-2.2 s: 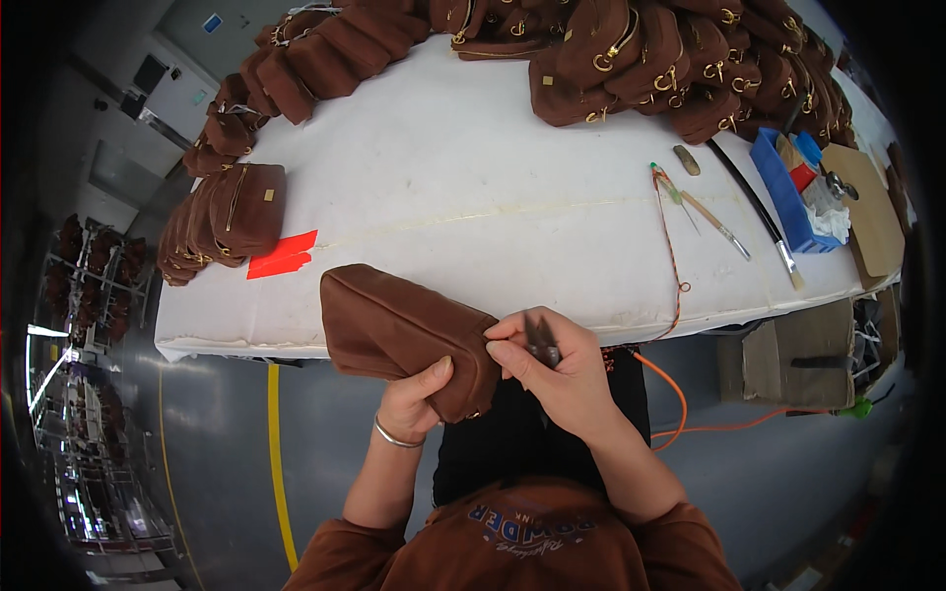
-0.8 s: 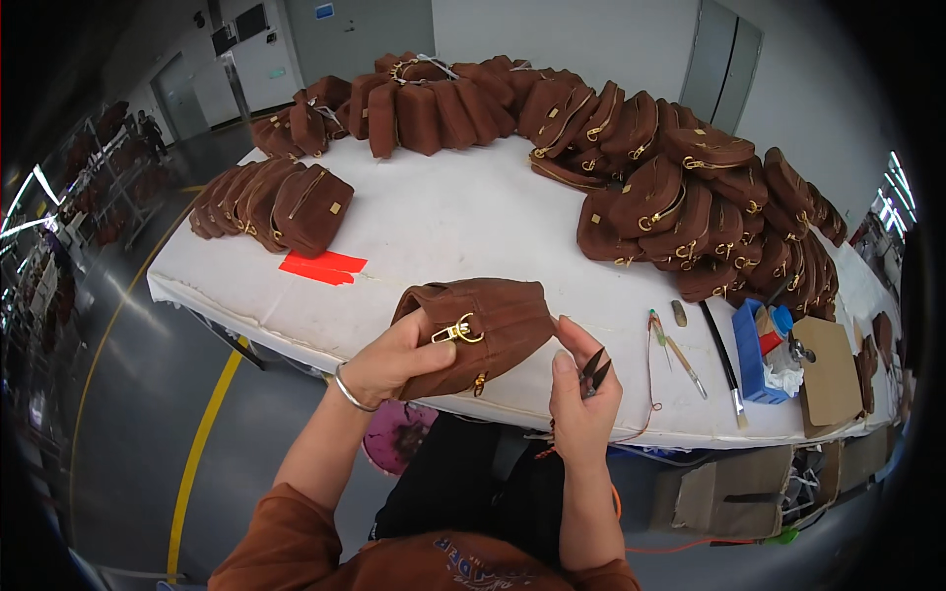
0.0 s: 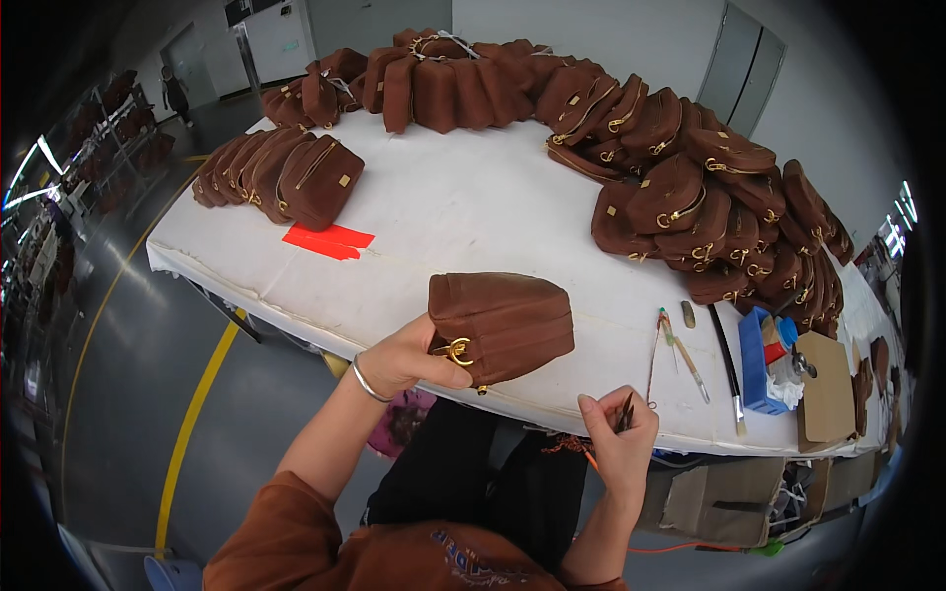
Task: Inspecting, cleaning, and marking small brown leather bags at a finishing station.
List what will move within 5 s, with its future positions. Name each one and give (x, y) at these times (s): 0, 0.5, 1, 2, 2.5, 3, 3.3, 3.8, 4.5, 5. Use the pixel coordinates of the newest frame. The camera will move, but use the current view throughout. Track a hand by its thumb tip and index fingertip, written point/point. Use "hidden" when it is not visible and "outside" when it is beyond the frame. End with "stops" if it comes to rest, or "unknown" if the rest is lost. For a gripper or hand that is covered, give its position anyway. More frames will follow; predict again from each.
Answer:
brown leather zip bag: (500, 325) (513, 338) (543, 309) (505, 345) (495, 336) (492, 340) (492, 338) (492, 365) (546, 303) (526, 342)
metal thread snips: (624, 415) (613, 366) (648, 339) (626, 347) (609, 349) (608, 352) (607, 351) (611, 364) stops
left hand: (462, 382)/(500, 305) (464, 346)/(515, 304) (491, 323)/(493, 344) (461, 288)/(487, 307) (456, 313)/(472, 308) (468, 339)/(469, 317) (461, 322)/(469, 307) (498, 274)/(510, 323) (530, 364)/(554, 392) (520, 463)/(536, 422)
right hand: (578, 409)/(594, 387) (551, 369)/(596, 291) (621, 310)/(629, 291) (614, 345)/(629, 329) (608, 360)/(619, 334) (609, 360)/(618, 336) (608, 361)/(618, 337) (561, 337)/(584, 294) (573, 332)/(575, 307) (563, 366)/(561, 344)

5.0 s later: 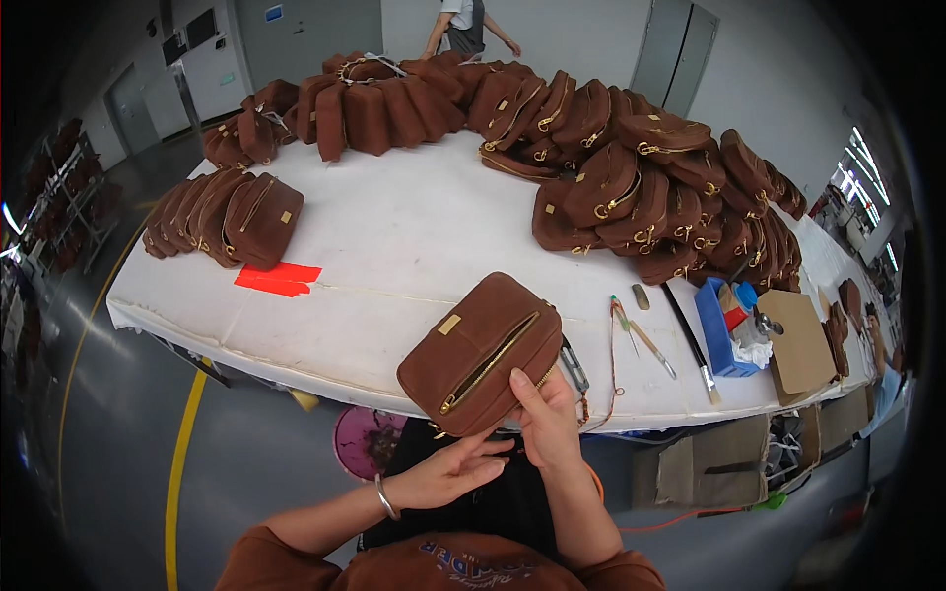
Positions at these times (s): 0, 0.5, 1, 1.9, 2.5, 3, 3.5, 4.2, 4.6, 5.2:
brown leather zip bag: (479, 353) (471, 367) (445, 371) (419, 366) (424, 371) (425, 384) stops
green-capped awl with cord: (622, 318) (622, 318) (622, 318) (622, 318) (622, 314) (585, 396) (561, 418) (541, 442) (538, 445) (568, 387)
left hand: (496, 469)/(504, 427) (486, 419)/(500, 401) (477, 411)/(483, 382) (460, 363)/(471, 355) (466, 370)/(475, 361) (475, 375)/(487, 367) (478, 382)/(498, 372) stops
right hand: (518, 371)/(514, 349) (505, 396)/(486, 390) (492, 364)/(511, 329) (466, 395)/(485, 337) (638, 337)/(637, 332) (538, 387)/(552, 383) (519, 396)/(532, 396) (508, 399)/(522, 400) (501, 403)/(509, 406) (527, 384)/(536, 382)

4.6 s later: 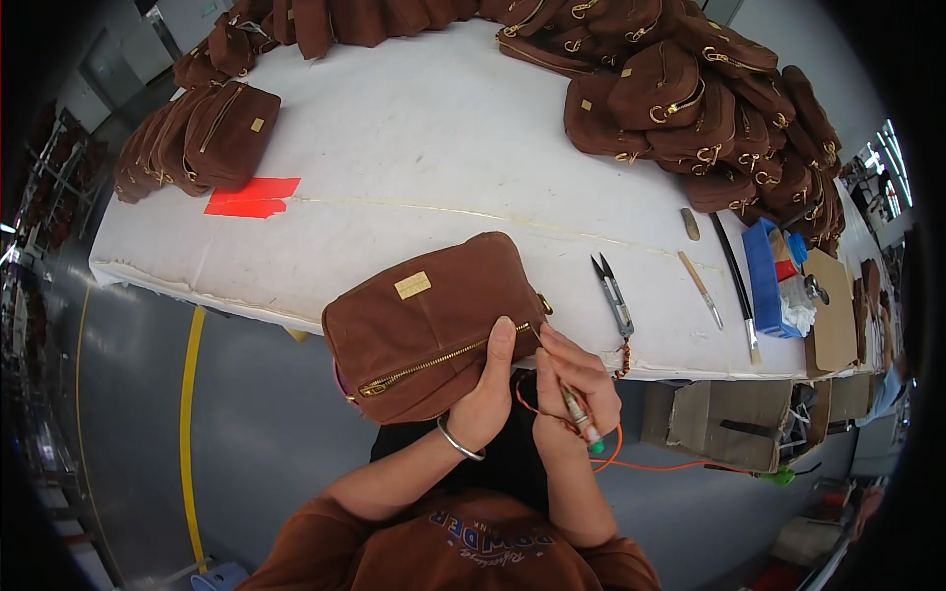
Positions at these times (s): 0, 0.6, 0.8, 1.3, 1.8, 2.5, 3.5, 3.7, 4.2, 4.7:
green-capped awl with cord: (578, 412) (623, 335) (623, 333) (625, 331) (625, 331) (574, 409) (608, 387) (606, 391) (567, 414) (638, 339)
right hand: (534, 353)/(546, 359) (569, 329)/(580, 327) (567, 329)/(578, 326) (562, 330)/(575, 326) (560, 329)/(572, 326) (537, 343)/(548, 345) (553, 352)/(573, 356) (550, 353)/(569, 358) (536, 343)/(548, 352) (573, 328)/(587, 329)

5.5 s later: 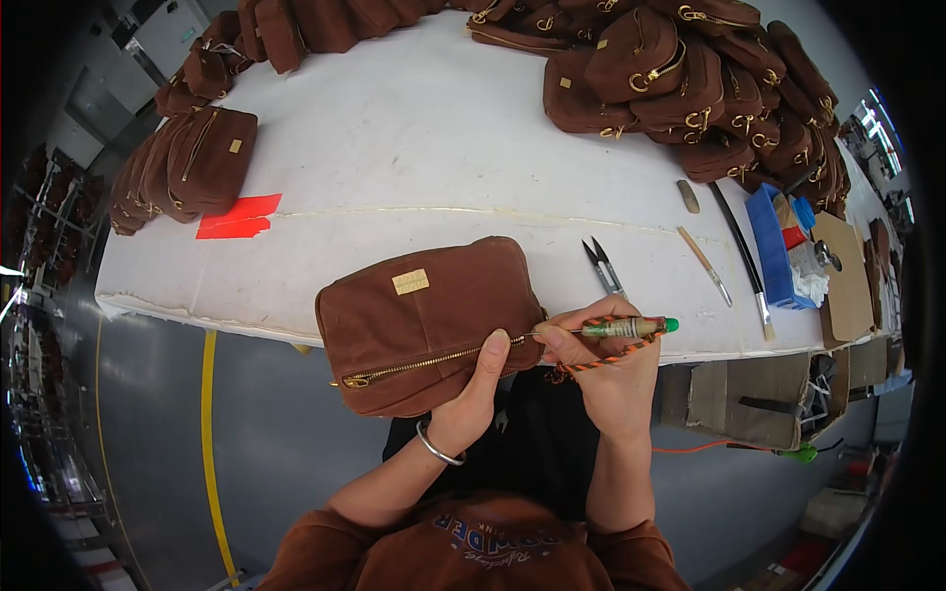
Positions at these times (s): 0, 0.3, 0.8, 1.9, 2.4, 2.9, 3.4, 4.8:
brown leather zip bag: (427, 325) (430, 324) (427, 326) (428, 325) (427, 324) (428, 323) (408, 354) hidden
green-capped awl with cord: (622, 327) (573, 423) (616, 362) (615, 367) (607, 390) (588, 395) (599, 388) (545, 418)
left hand: (498, 337)/(507, 312) (499, 334)/(508, 312) (497, 335)/(505, 313) (502, 340)/(506, 313) (500, 334)/(510, 313) (500, 332)/(505, 308) (479, 351)/(483, 320) unknown
right hand: (544, 329)/(566, 326) (527, 349)/(540, 349) (553, 347)/(570, 342) (546, 346)/(565, 340) (543, 356)/(564, 358) (534, 345)/(550, 350) (535, 360)/(552, 359) (513, 357)/(524, 361)

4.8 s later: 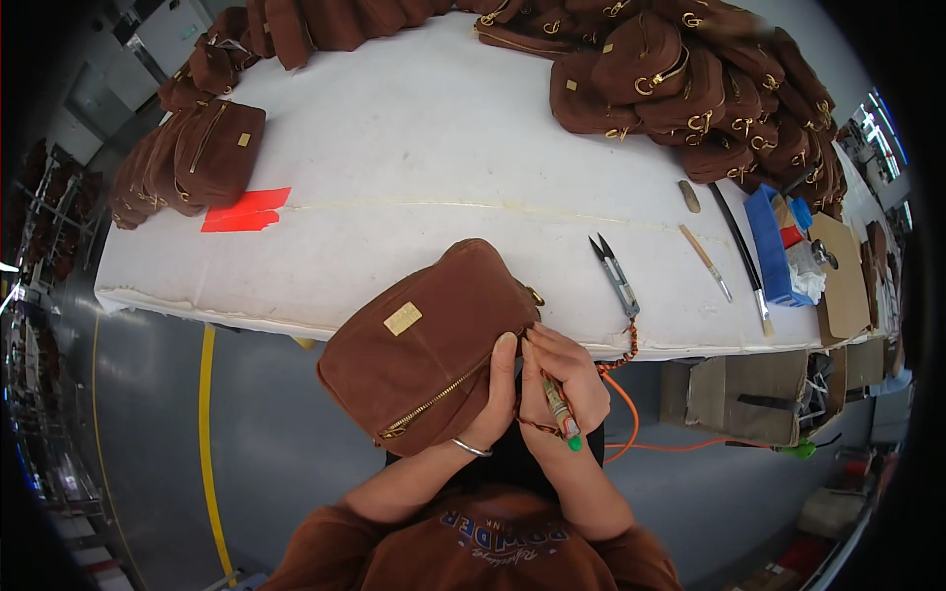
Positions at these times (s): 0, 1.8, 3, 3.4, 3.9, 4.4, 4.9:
brown leather zip bag: hidden (437, 336) (437, 334) (439, 330) (440, 327) (442, 314) (411, 315)
green-capped awl with cord: (557, 406) (607, 415) (626, 345) (631, 320) (579, 399) (713, 433) (697, 261)
right hand: (526, 347)/(537, 350) (548, 365)/(563, 370) unknown

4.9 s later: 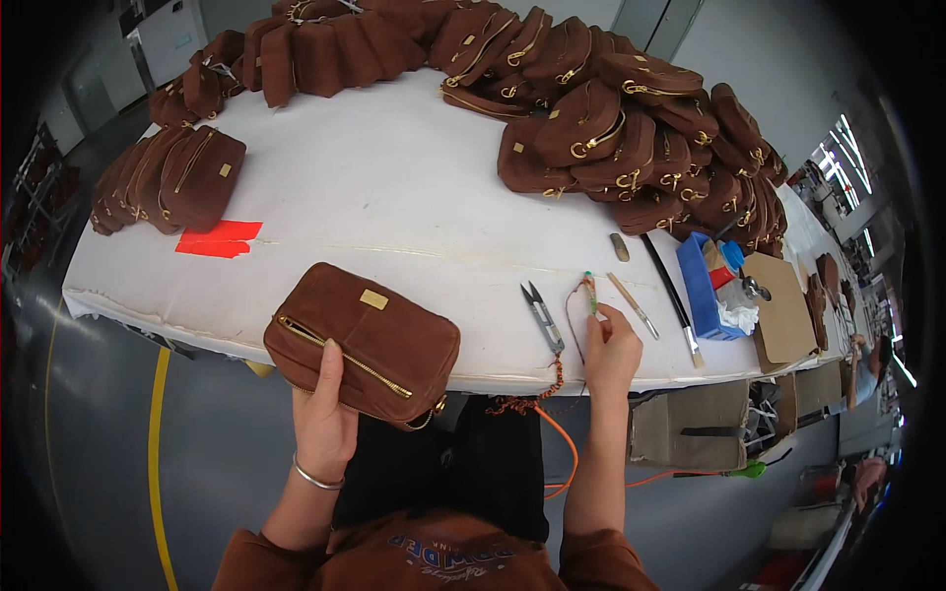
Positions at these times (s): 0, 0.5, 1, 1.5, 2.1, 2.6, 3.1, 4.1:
brown leather zip bag: (362, 344) (387, 345) (403, 349) (398, 352) (401, 353) stops
green-capped awl with cord: (591, 294) (536, 301) stops
gray-green eraser block: (619, 247) (621, 244) (514, 314) (437, 386) (457, 379) (455, 389) (450, 387) (454, 369)
left hand: (328, 347)/(325, 316) (364, 338)/(369, 308) (405, 352)/(404, 326) (426, 371)/(422, 350) (429, 373)/(425, 353) (436, 375)/(433, 358) (438, 374)/(435, 355) (430, 368)/(422, 344)
right hand: (592, 318)/(600, 309) (621, 248)/(629, 243) (527, 322)/(526, 283) (452, 379)/(465, 346) (479, 358)/(498, 342) (470, 373)/(491, 359) (471, 370)/(492, 359) (477, 368)/(473, 336)

